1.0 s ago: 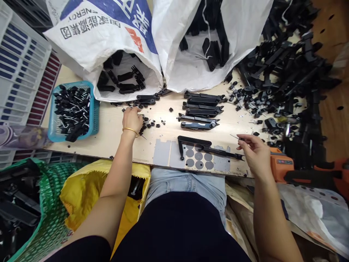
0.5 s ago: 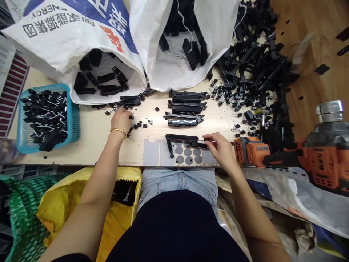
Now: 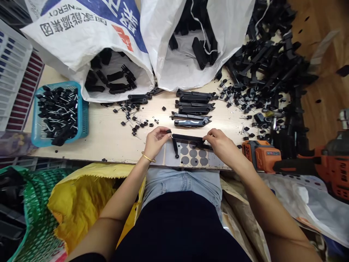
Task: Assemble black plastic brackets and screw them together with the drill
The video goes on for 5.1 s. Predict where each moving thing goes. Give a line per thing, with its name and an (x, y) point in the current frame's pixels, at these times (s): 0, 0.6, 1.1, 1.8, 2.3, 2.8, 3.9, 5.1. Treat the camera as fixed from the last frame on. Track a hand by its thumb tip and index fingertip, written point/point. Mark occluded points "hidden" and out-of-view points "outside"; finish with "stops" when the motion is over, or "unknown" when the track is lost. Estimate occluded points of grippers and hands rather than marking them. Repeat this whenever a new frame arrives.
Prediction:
black hinged plastic bracket: (194, 140) (195, 141) (195, 142) (196, 142) (208, 150) (208, 147) (198, 155) (191, 191)
left hand: (171, 135)/(169, 131) (173, 137)/(174, 135) (173, 136)/(174, 135) (184, 145)/(185, 139) (205, 167)/(204, 157) (200, 164)/(200, 152) (196, 147)/(204, 148) (185, 196)/(196, 180)
right hand: (214, 143)/(203, 142) (203, 150)/(202, 138) (203, 150)/(202, 138) (206, 147)/(202, 137) (225, 131)/(211, 138) (210, 130)/(206, 142) (207, 135)/(199, 146) (203, 200)/(213, 196)

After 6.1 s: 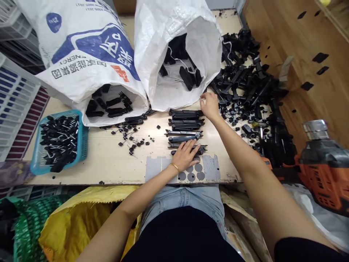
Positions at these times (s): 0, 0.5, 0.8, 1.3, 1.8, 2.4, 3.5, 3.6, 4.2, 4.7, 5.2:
wide black plastic bracket body: (197, 79) (191, 81) (215, 133) (226, 145) (222, 135) (220, 153) (185, 168) stops
short black plastic link: hidden hidden hidden (134, 122) (132, 121) (159, 172) (176, 166) (177, 166) (177, 166) (178, 163) hidden
left hand: (200, 162)/(201, 147) (144, 131)/(144, 122) (137, 122)/(137, 115) (128, 121)/(129, 119) (130, 126)/(128, 121) (163, 173)/(165, 166) (179, 165)/(180, 159) (179, 164)/(180, 159) (179, 166)/(180, 159) (179, 165)/(179, 160) (181, 162)/(182, 156)
right hand: (200, 101)/(199, 98) (194, 92)/(190, 92) (226, 144)/(225, 141) (221, 159)/(224, 155) (220, 139)/(225, 131) (218, 151)/(218, 145) (187, 173)/(183, 161) (186, 173)/(183, 161) (186, 172)/(184, 161) (186, 174)/(182, 158) (187, 174)/(182, 157)

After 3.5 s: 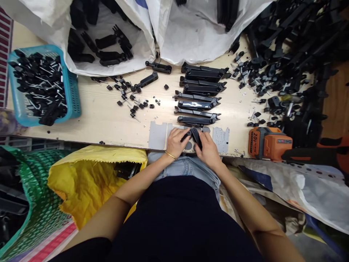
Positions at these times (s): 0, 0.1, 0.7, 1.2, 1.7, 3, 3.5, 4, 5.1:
wide black plastic bracket body: (197, 138) (197, 138) (196, 139) (197, 139) (197, 138) (199, 157) (202, 151) (207, 150) (200, 141)
short black plastic link: (185, 135) (186, 136) (187, 135) (188, 133) hidden (187, 137) (187, 133) (186, 131) (193, 169)
long glossy black plastic arm: hidden hidden hidden hidden hidden (288, 46) (308, 62) hidden (279, 73)
left hand: (190, 134)/(191, 129) (190, 134)/(191, 128) (189, 136)/(191, 129) (189, 135)/(189, 130) (191, 132)/(193, 126) (194, 149)/(201, 149) (196, 147)/(199, 144) (198, 142)/(201, 144) (200, 145)/(199, 145)
right hand: (197, 143)/(194, 131) (196, 143)/(194, 131) (196, 143)/(194, 131) (196, 144)/(194, 128) (197, 144)/(195, 126) (280, 55)/(285, 50) outside/(344, 46) unknown

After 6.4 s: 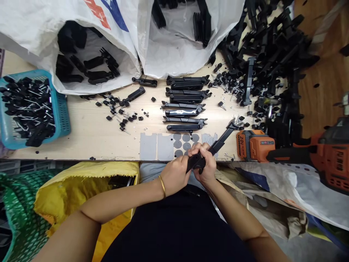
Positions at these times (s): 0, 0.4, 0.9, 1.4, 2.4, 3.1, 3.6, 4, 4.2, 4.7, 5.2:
wide black plastic bracket body: (193, 162) (191, 157) (186, 150) (187, 148) (175, 142) stops
long black forked plastic arm: (221, 140) (220, 144) (211, 154) (212, 150) (208, 148) stops
metal pin with black cap: hidden hidden hidden hidden (222, 133) (200, 140) (199, 140) (198, 142) (198, 142) (194, 143) hidden
metal pin with black cap: hidden hidden hidden hidden hidden (127, 115) (126, 92) (125, 119) (146, 134) (155, 138) (160, 137)
left hand: (189, 168)/(189, 165) (187, 162)/(187, 157) (180, 147)/(184, 145) (181, 146)/(183, 144) (131, 121)/(131, 116) (133, 118)/(124, 112) (132, 90)/(125, 92) (134, 121)/(124, 116) (153, 135)/(146, 130) (160, 138)/(158, 135) (154, 138)/(162, 137)
right hand: (201, 147)/(198, 156) (201, 146)/(199, 153) (192, 158)/(193, 147) (190, 155)/(188, 144) (218, 135)/(223, 129) (197, 144)/(198, 138) (198, 143)/(198, 137) (197, 144)/(197, 139) (197, 145)/(196, 140) (194, 148)/(192, 141) (195, 150)/(192, 141)

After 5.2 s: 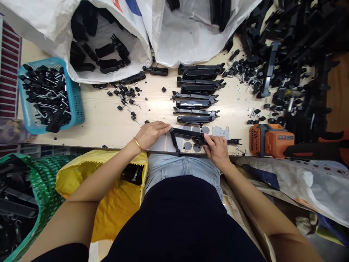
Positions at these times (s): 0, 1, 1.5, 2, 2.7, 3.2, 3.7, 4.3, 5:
wide black plastic bracket body: (187, 134) (178, 138) (179, 140) (193, 151) (194, 209) (201, 188) (204, 220) (203, 245) (194, 133)
short black plastic link: (174, 143) (174, 143) (177, 144) (177, 160) (179, 199) (182, 186) (180, 199) (176, 222) hidden
long black forked plastic arm: (222, 141) (219, 143) (221, 144) (211, 158) (223, 213) (224, 194) (235, 229) outside (212, 134)
left hand: (165, 129)/(173, 129) (177, 147)/(169, 129) (176, 143)/(177, 122) (187, 154)/(200, 133) (197, 218)/(209, 181) (197, 197)/(209, 166) (201, 238)/(222, 197) (201, 256)/(207, 202) (209, 143)/(214, 134)
right hand: (205, 145)/(203, 134) (181, 140)/(170, 131) (187, 142)/(177, 133) (212, 161)/(210, 153) (227, 215)/(225, 203) (227, 197)/(221, 194) (230, 221)/(228, 191) (236, 258)/(217, 228) (302, 159)/(306, 160)

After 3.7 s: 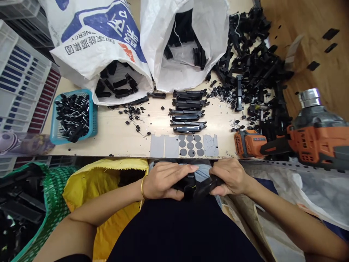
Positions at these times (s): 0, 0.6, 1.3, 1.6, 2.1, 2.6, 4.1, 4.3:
orange cordless drill: (303, 140) (303, 140) (303, 140) (300, 134) (207, 90) (208, 90) hidden (204, 127)
wide black plastic bracket body: (187, 183) (184, 188) (185, 138) (186, 133) stops
short black plastic link: (172, 180) (169, 191) hidden hidden hidden hidden hidden hidden
long black forked plastic arm: (207, 186) (200, 194) (200, 139) (199, 135) stops
left hand: (187, 200)/(198, 165) (185, 206)/(188, 169) (199, 146)/(203, 139) (205, 135)/(206, 124) (208, 103)/(203, 97) (209, 103)/(203, 100) (207, 132)/(204, 126) unknown
right hand: (210, 191)/(212, 177) (208, 204)/(203, 202) (270, 152)/(274, 153) (269, 129)/(267, 120) (192, 92)/(188, 88) (191, 94)/(186, 91) unknown

